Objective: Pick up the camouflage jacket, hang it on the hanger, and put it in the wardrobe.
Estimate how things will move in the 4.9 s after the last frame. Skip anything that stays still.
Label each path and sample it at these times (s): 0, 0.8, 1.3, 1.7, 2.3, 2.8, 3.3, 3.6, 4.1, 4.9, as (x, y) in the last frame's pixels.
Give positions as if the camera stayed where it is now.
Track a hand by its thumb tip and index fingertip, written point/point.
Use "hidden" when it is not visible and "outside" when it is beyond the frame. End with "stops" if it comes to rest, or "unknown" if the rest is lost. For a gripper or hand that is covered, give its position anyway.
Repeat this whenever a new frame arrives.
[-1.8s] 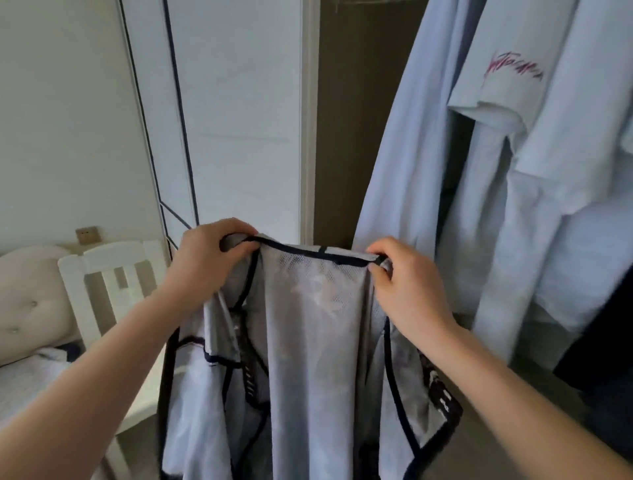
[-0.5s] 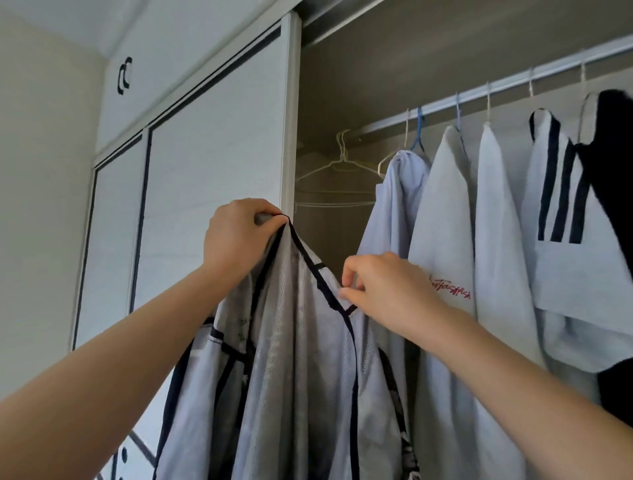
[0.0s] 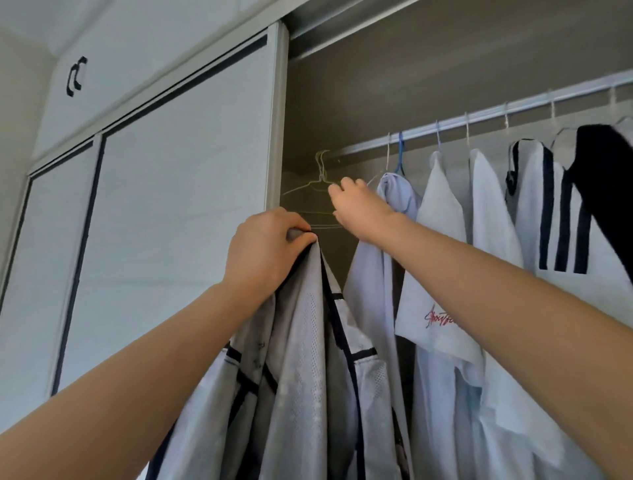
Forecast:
camouflage jacket with grey lining: (287, 381) (285, 363) (282, 364) (282, 362) (282, 368) (288, 386) (313, 475) outside outside outside
pink wire hanger: (384, 175) (384, 185) (386, 180) (384, 185) (382, 160) (392, 189) (514, 208) (573, 277) (509, 422) (499, 388)
left hand: (313, 229)/(310, 227) (313, 237)/(310, 236) (313, 238)/(311, 234) (314, 241)/(310, 237) (313, 240)/(310, 236) (315, 234)/(310, 235) (335, 251)/(328, 253) (320, 262)/(314, 260) (301, 287)/(291, 291) (432, 273)/(430, 262)
right hand: (345, 214)/(336, 193) (403, 196)/(398, 191) (401, 182)/(398, 178) (405, 188)/(399, 182) (407, 167)/(407, 160) (428, 213)/(426, 212) (606, 267)/(580, 273) outside (608, 425)/outside (602, 403)/(627, 470)

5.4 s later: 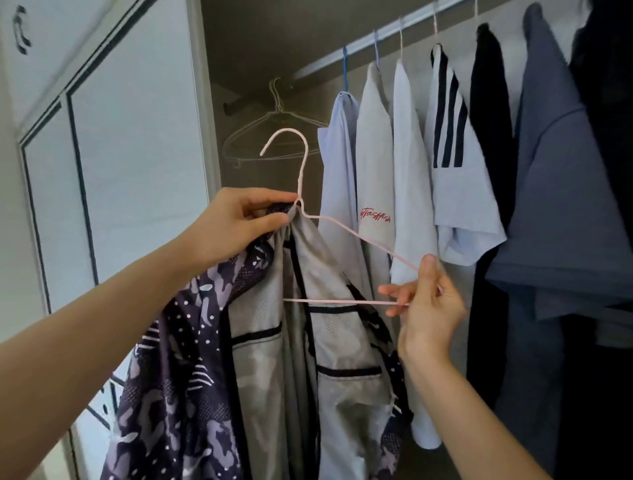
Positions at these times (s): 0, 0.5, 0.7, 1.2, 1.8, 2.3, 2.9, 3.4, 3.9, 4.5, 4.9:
camouflage jacket with grey lining: (262, 361) (198, 365) (198, 371) (200, 379) (241, 365) (255, 361) (250, 358) (245, 360) (237, 364) (220, 371) (229, 373)
pink wire hanger: (312, 255) (269, 243) (266, 237) (222, 227) (227, 222) (249, 263) (247, 260) (222, 237) (245, 281) (192, 238) (228, 259)
left hand: (286, 216)/(299, 196) (247, 198)/(251, 183) (246, 195)/(252, 179) (190, 185)/(192, 172) (195, 186)/(197, 174) (224, 231)/(231, 215) (222, 225)/(228, 211) (187, 201)/(191, 185) (221, 243)/(231, 230) (149, 202)/(153, 187) (202, 218)/(210, 201)
right hand: (428, 256)/(415, 284) (323, 338)/(325, 340) (255, 406)/(288, 377) (330, 346)/(350, 351) (351, 274)/(371, 295) (354, 233)/(381, 250) (325, 247)/(279, 233) (379, 220)/(374, 218) (324, 194)/(300, 177) (329, 247)/(328, 195) (291, 246)/(292, 261)

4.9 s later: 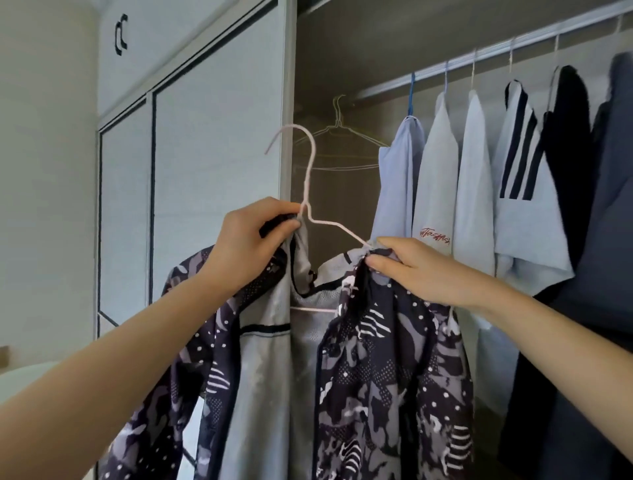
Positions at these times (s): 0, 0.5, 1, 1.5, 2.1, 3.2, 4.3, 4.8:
camouflage jacket with grey lining: (302, 361) (334, 368) (384, 378) (373, 360) (354, 348) (378, 320) (384, 292) (329, 285)
pink wire hanger: (309, 259) (350, 259) (353, 291) (352, 230) (358, 244) (373, 214) (375, 167) (339, 137)
left hand: (291, 220)/(300, 206) (230, 238)/(247, 235) (268, 288)/(254, 274) (340, 319)/(291, 322) (295, 225)/(286, 243) (352, 247)/(320, 211) (326, 188)/(351, 208) (355, 258)/(337, 199)
right hand: (367, 255)/(364, 269) (406, 253)/(399, 260) (425, 249)/(409, 240) (406, 231)/(424, 246) (440, 228)/(423, 246) (483, 212)/(469, 231) (399, 178)/(391, 190) (330, 178)/(334, 181)

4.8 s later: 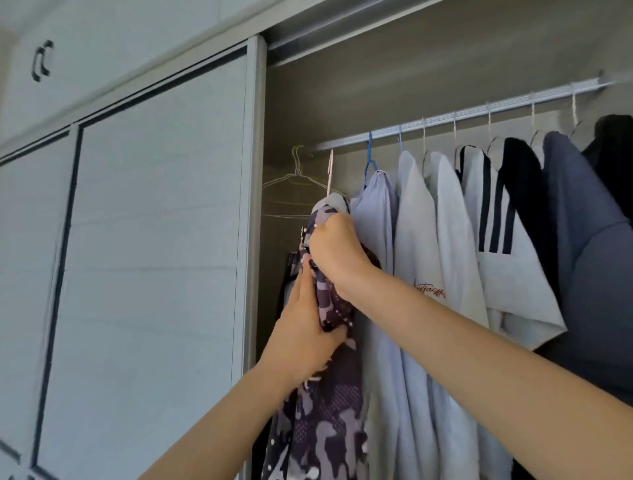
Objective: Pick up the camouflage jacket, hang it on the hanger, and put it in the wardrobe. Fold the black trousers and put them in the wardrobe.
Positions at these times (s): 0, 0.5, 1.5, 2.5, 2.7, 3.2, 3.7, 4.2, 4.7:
camouflage jacket with grey lining: (321, 361) (318, 341) (335, 276) (317, 326) (321, 343) (335, 370) (335, 370) (335, 370) hidden
pink wire hanger: (328, 188) (319, 180) (343, 156) (347, 168) (347, 168) hidden hidden hidden hidden
left hand: (350, 325)/(323, 254) (314, 280)/(298, 245) (332, 230)/(325, 212) (318, 268)/(308, 250) (320, 288)/(314, 265) (299, 394)/(298, 374) outside unknown
right hand: (319, 232)/(319, 234) (297, 221)/(304, 219) (319, 186)/(338, 176) (316, 228)/(325, 199) (324, 252)/(327, 221) (340, 373)/(344, 336) outside unknown

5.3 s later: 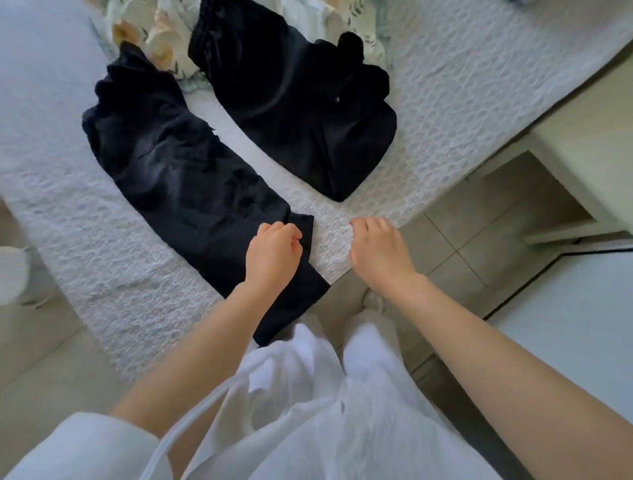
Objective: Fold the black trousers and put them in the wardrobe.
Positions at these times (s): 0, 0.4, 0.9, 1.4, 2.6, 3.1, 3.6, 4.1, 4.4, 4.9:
black drawstring trousers: (297, 99) (297, 99) (297, 99) (297, 99) (307, 137) (339, 159) (405, 130) (581, 104) outside outside
left hand: (290, 238)/(296, 234) (303, 198)/(308, 204) (284, 143)/(283, 141) (294, 102)/(276, 79) (288, 135)/(275, 131) (323, 153)/(325, 138) (431, 140)/(440, 121) (589, 29)/(585, 42) outside outside
right hand: (360, 242)/(356, 226) (381, 168)/(373, 160) (348, 117)/(343, 106) (323, 82)/(327, 38) (329, 159)/(318, 149) (335, 95)/(343, 125) (434, 105)/(432, 104) outside outside outside

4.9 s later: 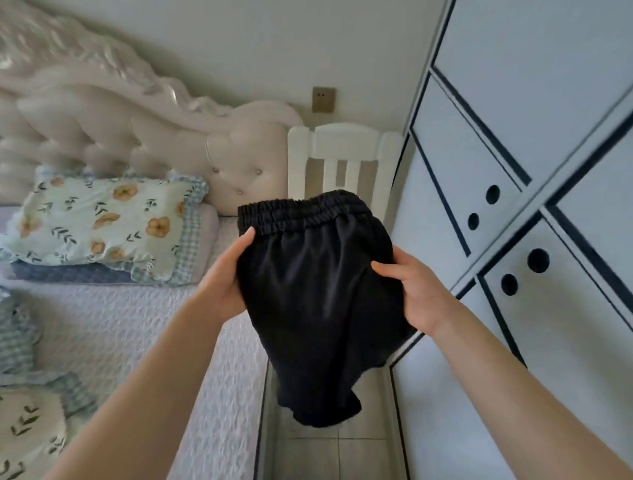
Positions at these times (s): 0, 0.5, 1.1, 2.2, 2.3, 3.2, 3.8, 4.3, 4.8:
black drawstring trousers: (321, 302) (374, 260) (416, 219) (400, 175) (383, 177) (349, 189) (346, 198) (351, 155) (379, 199)
left hand: (261, 231)/(285, 239) (361, 124)/(358, 130) (482, 66)/(447, 55) outside outside (179, 18)/(234, 12) (170, 76)/(179, 57) outside (207, 27)/outside
right hand: (367, 266)/(358, 244) (459, 167)/(466, 144) (509, 51)/(488, 63) outside outside (584, 22)/(558, 46) (549, 42)/(539, 44) outside outside

